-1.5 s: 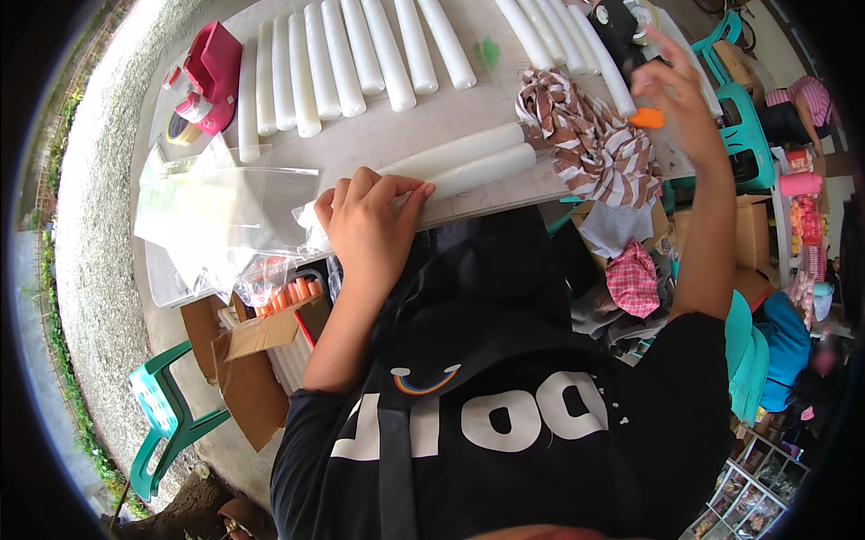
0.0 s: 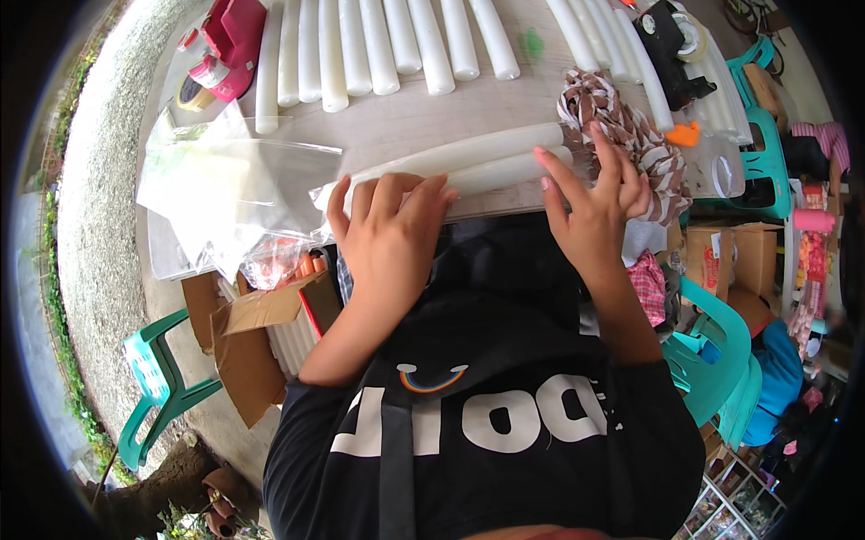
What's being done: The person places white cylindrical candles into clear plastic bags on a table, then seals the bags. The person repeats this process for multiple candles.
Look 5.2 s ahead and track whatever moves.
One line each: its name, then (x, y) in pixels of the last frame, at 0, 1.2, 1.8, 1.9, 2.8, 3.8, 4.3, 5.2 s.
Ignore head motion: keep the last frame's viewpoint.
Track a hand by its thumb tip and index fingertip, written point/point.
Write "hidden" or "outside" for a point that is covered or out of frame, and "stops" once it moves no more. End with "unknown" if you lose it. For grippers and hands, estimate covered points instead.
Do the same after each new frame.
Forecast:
bagged pair of white candles: (453, 163) (466, 168) (398, 190) (406, 183) (461, 175) (457, 313) (374, 305) (384, 280)
left hand: (448, 199)/(433, 182) (347, 225)/(337, 230) (343, 240)/(350, 216) (345, 239)/(352, 215) (451, 205)/(451, 154) (445, 368)/(340, 339) (384, 322)/(335, 309) (366, 268)/(353, 221)
right hand: (549, 183)/(541, 156) (373, 205)/(319, 179) (398, 190)/(358, 159) (418, 209)/(387, 193) (591, 222)/(596, 216) (425, 363)/(434, 281) (385, 342)/(395, 292) (401, 261)/(391, 232)

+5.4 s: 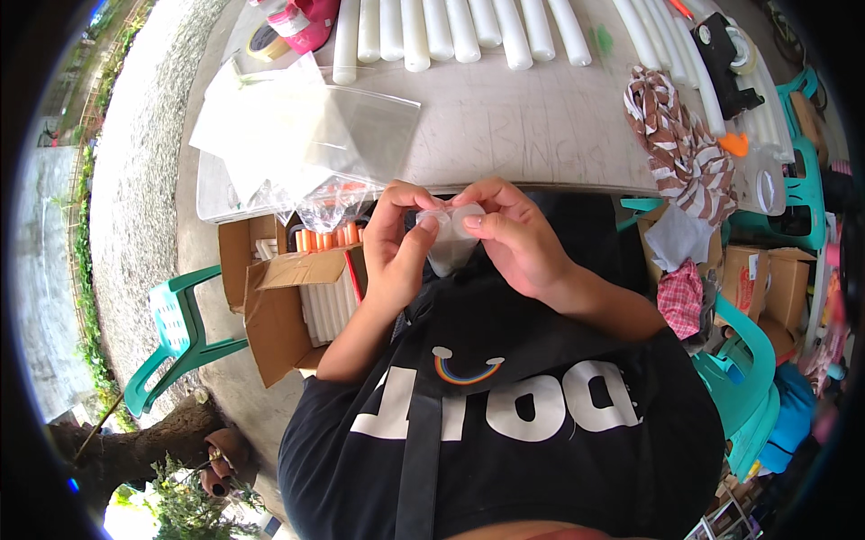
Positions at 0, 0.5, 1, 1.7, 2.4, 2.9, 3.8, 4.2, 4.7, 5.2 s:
bagged pair of white candles: (450, 236) (455, 233) (438, 231) (437, 231) (472, 225) (492, 218) (480, 222) (494, 233) (574, 230) (808, 125)
left hand: (430, 221)/(431, 205) (439, 228)/(433, 220) (418, 209)/(402, 202) (423, 210)/(408, 204) (458, 204)/(446, 202) (463, 198)/(479, 200) (464, 195)/(470, 171) (490, 279)/(491, 224) (486, 281)/(509, 236) (484, 252)/(497, 238)
right hand: (469, 223)/(460, 200) (473, 234)/(476, 223) (768, 98)/(778, 99) (745, 107)/(751, 100) (673, 150)/(659, 139) (523, 194)/(496, 180) (475, 239)/(505, 163) (502, 257)/(509, 192) (614, 222)/(630, 180) (807, 164)/(797, 157)

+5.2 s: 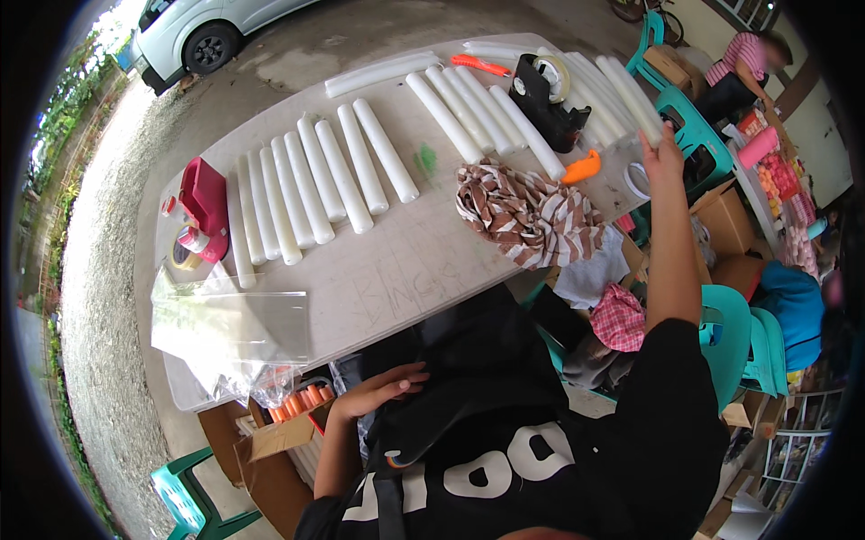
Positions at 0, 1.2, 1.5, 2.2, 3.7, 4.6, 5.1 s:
bagged pair of white candles: (631, 97) (598, 83) (598, 95) stops
clear plastic bag: hidden hidden hidden (274, 333) (271, 385) (415, 362) (381, 382)
left hand: (407, 382)/(420, 363) (419, 384)/(420, 363) (423, 390)/(422, 355) (275, 345)/(233, 328) (234, 382)/(228, 376) (410, 388)/(409, 372) (380, 387)/(360, 380)
right hand: (667, 119)/(656, 121) (619, 113)/(627, 100) (641, 97)/(641, 92) (267, 309)/(255, 308) (431, 389)/(400, 354) (413, 363)/(415, 352) (405, 369)/(399, 350)

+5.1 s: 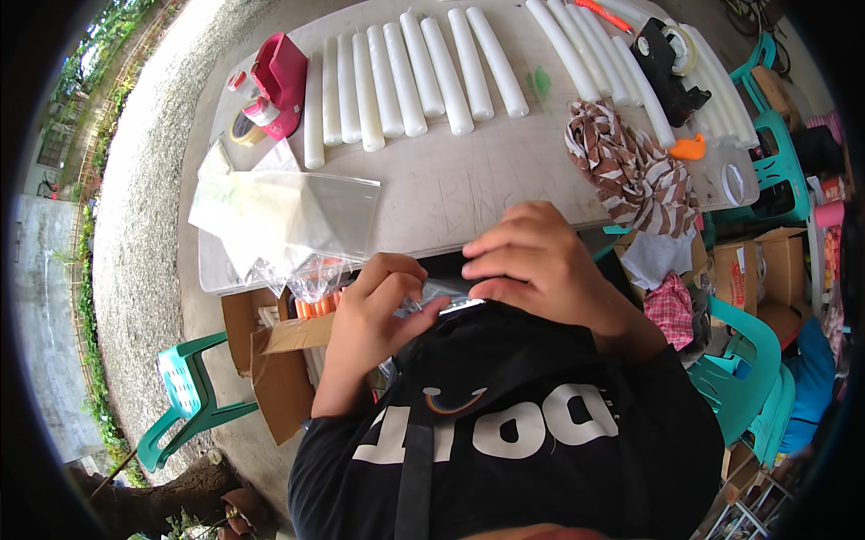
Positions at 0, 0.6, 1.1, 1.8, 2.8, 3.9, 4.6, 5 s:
clear plastic bag: (446, 297) (404, 302) (413, 280) (423, 288) (439, 282) (406, 317) (460, 298) (411, 302)
white cylindrical candle: (499, 61) (537, 57) (561, 108) (576, 254) (538, 251) (407, 302) (468, 286) (424, 288)
left hand: (439, 303)/(422, 290) (373, 310)/(363, 335) (438, 310)/(418, 307) (426, 344)/(420, 332) (454, 326)/(446, 317) (405, 354)/(410, 337) (424, 340)/(446, 322) (368, 349)/(390, 333)
right hand: (479, 289)/(479, 266) (592, 77)/(574, 66) (705, 126)/(668, 119) (737, 176)/(694, 185) (630, 166)/(598, 190) (444, 316)/(427, 291) (504, 294)/(505, 286) (486, 127)/(480, 111)

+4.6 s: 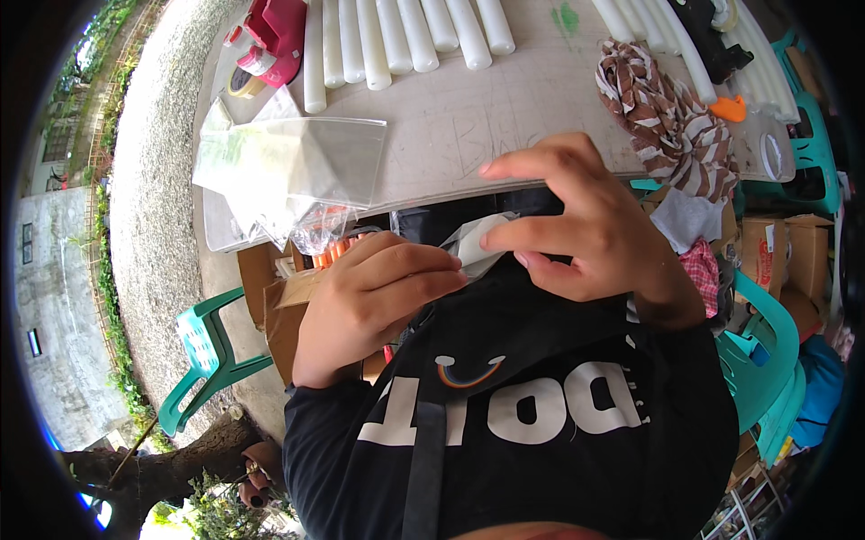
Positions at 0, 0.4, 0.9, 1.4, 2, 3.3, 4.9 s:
clear plastic bag: (473, 251) (416, 255) (454, 255) (458, 265) (457, 249) (457, 241) (451, 272)
white cylindrical candle: (480, 239) (429, 238) (456, 251) (467, 262) hidden (469, 227) (465, 265)
white cylindrical candle: (495, 24) (495, 24) (568, 2) (601, 170) (600, 194) (423, 254) (432, 288)
left hand: (433, 297)/(456, 278) (369, 307)/(391, 292) (409, 297)/(430, 288) (419, 296)/(445, 280) (416, 310)/(456, 292) (407, 285)/(434, 273) (472, 293)/(420, 224)
right hand: (524, 248)/(525, 240) (505, 63)/(498, 46) (674, 35)/(649, 19) (787, 93)/(736, 81) (797, 93)/(728, 98) (639, 68)/(666, 13) (491, 289)/(457, 237)

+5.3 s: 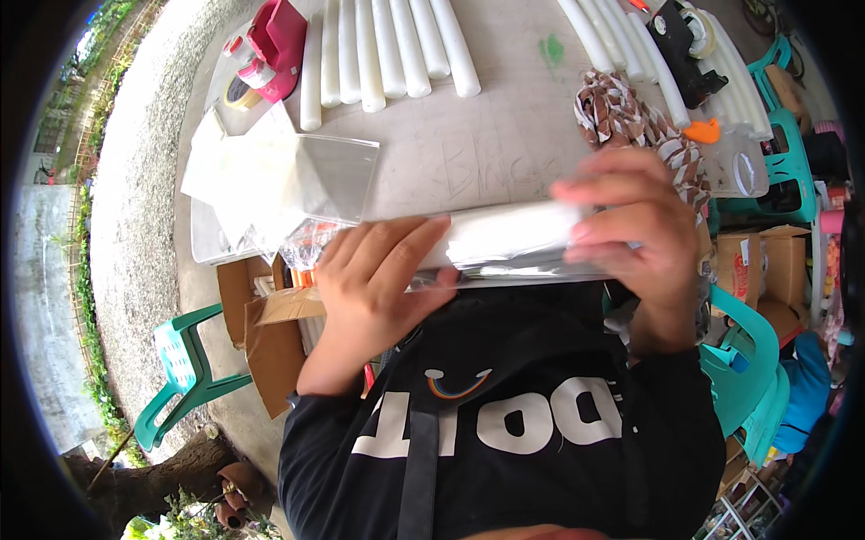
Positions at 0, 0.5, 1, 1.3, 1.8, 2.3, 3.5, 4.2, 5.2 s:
clear plastic bag: (500, 246) (505, 162) (473, 159) (470, 160) (465, 160) (463, 165) (470, 162) (481, 158) (474, 161)
white cylindrical candle: (503, 220) (481, 135) (473, 136) (469, 139) (466, 138) (463, 140) (471, 146) (473, 143) (475, 141)
white cylindrical candle: (503, 244) (505, 160) (476, 162) (471, 163) (467, 162) (464, 166) (472, 172) (489, 168) (475, 167)
left hand: (438, 261)/(441, 219) (486, 177)/(499, 145) (486, 198)/(500, 184) (484, 201)/(498, 185) (489, 197)/(501, 184) (373, 209)/(374, 191) (373, 184)/(352, 165) (483, 192)/(487, 177) (368, 212)/(368, 193)
right hand: (567, 240)/(579, 219) (592, 187)/(607, 145) (577, 183)/(608, 129) (566, 192)/(608, 136) (551, 206)/(556, 182) (569, 195)/(564, 184) (581, 172)/(585, 157) (555, 193)/(560, 167) (552, 184)/(554, 164)

